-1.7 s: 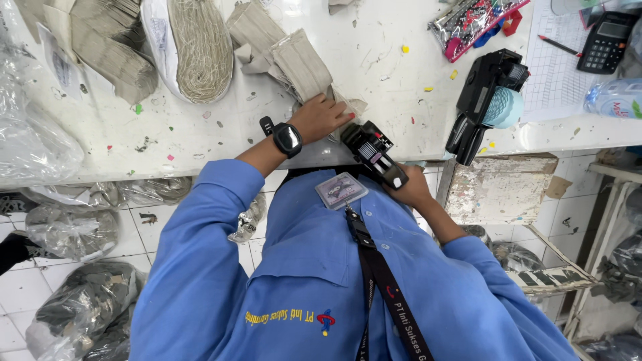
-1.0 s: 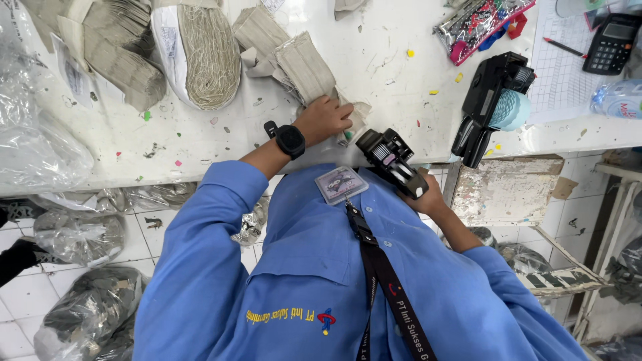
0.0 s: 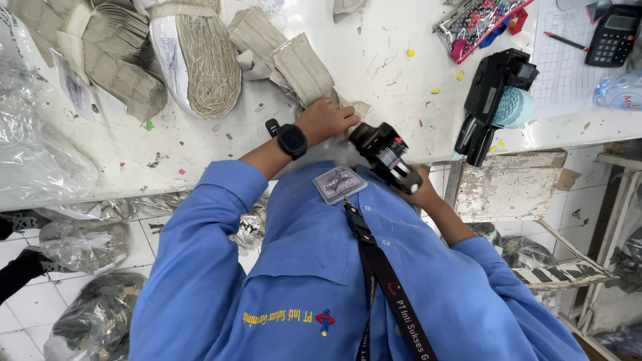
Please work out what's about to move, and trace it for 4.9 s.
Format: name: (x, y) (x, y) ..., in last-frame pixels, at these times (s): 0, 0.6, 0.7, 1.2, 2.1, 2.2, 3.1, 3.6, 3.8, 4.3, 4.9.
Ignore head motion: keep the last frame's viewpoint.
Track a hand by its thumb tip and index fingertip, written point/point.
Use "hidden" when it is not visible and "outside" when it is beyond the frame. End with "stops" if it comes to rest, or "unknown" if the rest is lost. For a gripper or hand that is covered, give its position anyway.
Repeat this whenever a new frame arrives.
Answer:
black label gun with pink sticker: (385, 154) (417, 97) (415, 97) (415, 97) (415, 97) (415, 97) (415, 97) (415, 97) (417, 95) (403, 157) (391, 161)
tied bundle of narrow beige fabric strips: (297, 69) (297, 64) (296, 64) (301, 66) (301, 65) (302, 63) (291, 57) (303, 85) (295, 74) stops
left hand: (348, 112)/(348, 116) (343, 121)/(341, 121) (343, 120)/(343, 119) (343, 120)/(342, 121) (348, 116)/(344, 123) (346, 117)/(345, 122) (315, 58)/(271, 13) (304, 52)/outside (345, 109)/(347, 104) (353, 123)/(349, 127) (352, 121)/(343, 125)
right hand: (389, 187)/(399, 177) (411, 128)/(447, 119) (397, 126)/(413, 115) (369, 139)/(369, 138) (374, 131)/(375, 126) (368, 130)/(369, 126) (313, 127)/(318, 96) (367, 145)/(373, 124) (415, 144)/(438, 131) (402, 187)/(416, 192) (394, 193)/(408, 187)

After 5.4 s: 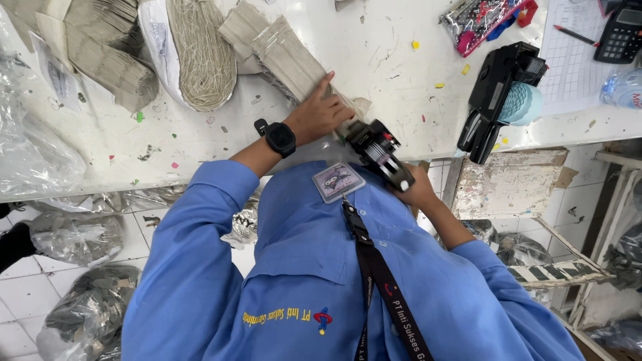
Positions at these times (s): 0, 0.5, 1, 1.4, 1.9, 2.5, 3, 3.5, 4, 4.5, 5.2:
black label gun with pink sticker: (377, 152) (388, 164) (387, 161) (386, 160) (385, 154) (387, 153) (374, 148) (380, 149) (381, 153) (376, 148) (377, 149)
left hand: (351, 112)/(345, 115) (350, 111)/(338, 115) (341, 107)/(336, 116) (345, 105)/(341, 111) (347, 107)/(337, 113) (346, 105)/(337, 111) (344, 105)/(336, 108) (343, 99)/(339, 104) (342, 101)/(337, 105) (339, 95)/(333, 104) (336, 97)/(328, 106)

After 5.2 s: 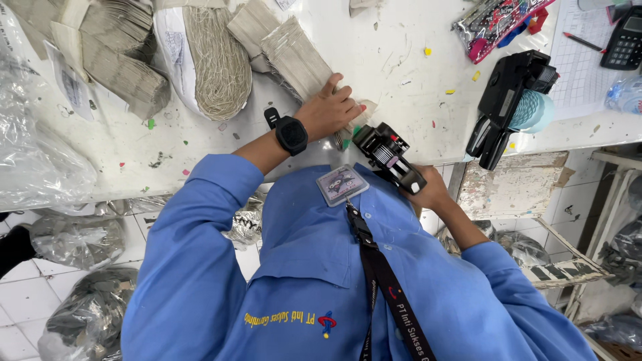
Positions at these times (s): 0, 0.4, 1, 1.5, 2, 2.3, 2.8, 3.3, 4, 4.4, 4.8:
black label gun with pink sticker: (387, 156) (382, 154) (380, 152) (396, 163) (379, 149) (408, 148) (430, 95) (437, 83) stops
tied bundle of narrow beige fabric strips: (296, 61) (293, 60) (295, 61) (296, 61) (294, 60) (294, 59) (302, 56) (300, 45) (338, 118) (333, 112) (343, 114)
left hand: (349, 106)/(341, 115) (351, 108)/(341, 116) (351, 104)/(343, 114) (352, 107)/(343, 115) (352, 105)/(347, 112) (346, 115)/(347, 120) (266, 49)/(290, 52) (330, 70)/outside (318, 121)/(276, 74) (318, 112)/(261, 70) (388, 141)/(384, 110)
right hand: (394, 189)/(408, 182) (391, 189)/(404, 179) (391, 189)/(403, 174) (393, 194)/(411, 190) (390, 188)/(401, 178) (407, 182)/(419, 188) (416, 128)/(430, 135) (336, 86)/(350, 51) (359, 120)/(378, 120) (353, 116)/(355, 101) (415, 143)/(422, 132)

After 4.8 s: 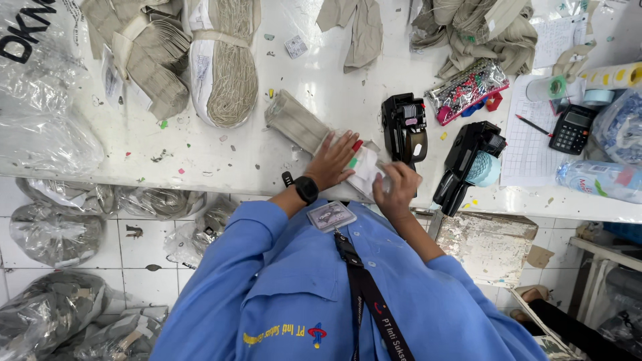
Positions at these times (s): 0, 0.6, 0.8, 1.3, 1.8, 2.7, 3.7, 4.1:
black label gun with pink sticker: (405, 133) (405, 138) (393, 176) (377, 186) (368, 183) (361, 179) (368, 184) (379, 191)
tied bundle of narrow beige fabric strips: (323, 141) (319, 143) (319, 139) (314, 134) stops
left hand: (358, 170)/(358, 144) (339, 147)/(334, 151) (344, 147)/(340, 148) (328, 145)/(330, 150) (336, 147)/(329, 147) (327, 144)/(336, 144) (329, 146)/(329, 146) (328, 146)/(325, 149)
right hand: (378, 174)/(383, 164) (403, 175)/(408, 172) (398, 206)/(409, 212) (376, 212)/(388, 214) (383, 214)/(388, 203) (376, 211)/(380, 199) (383, 215)/(388, 201) (387, 218)/(396, 211)

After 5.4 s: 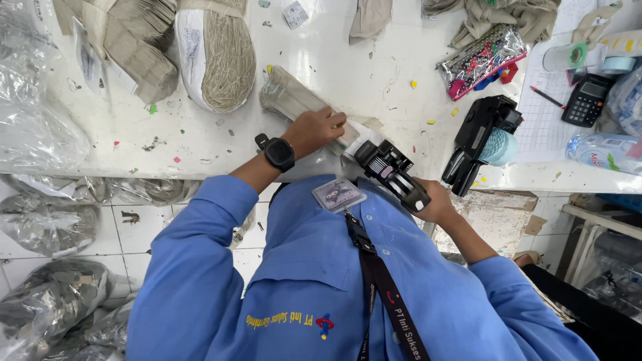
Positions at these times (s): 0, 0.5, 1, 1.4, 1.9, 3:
black label gun with pink sticker: (389, 172) (371, 165) (384, 182) (373, 175) (384, 182) (374, 174)
right hand: (401, 206)/(405, 190) (388, 202)/(394, 190) (386, 205)/(395, 198) (379, 202)/(390, 192) (391, 194)/(397, 194) (394, 200)/(399, 188)

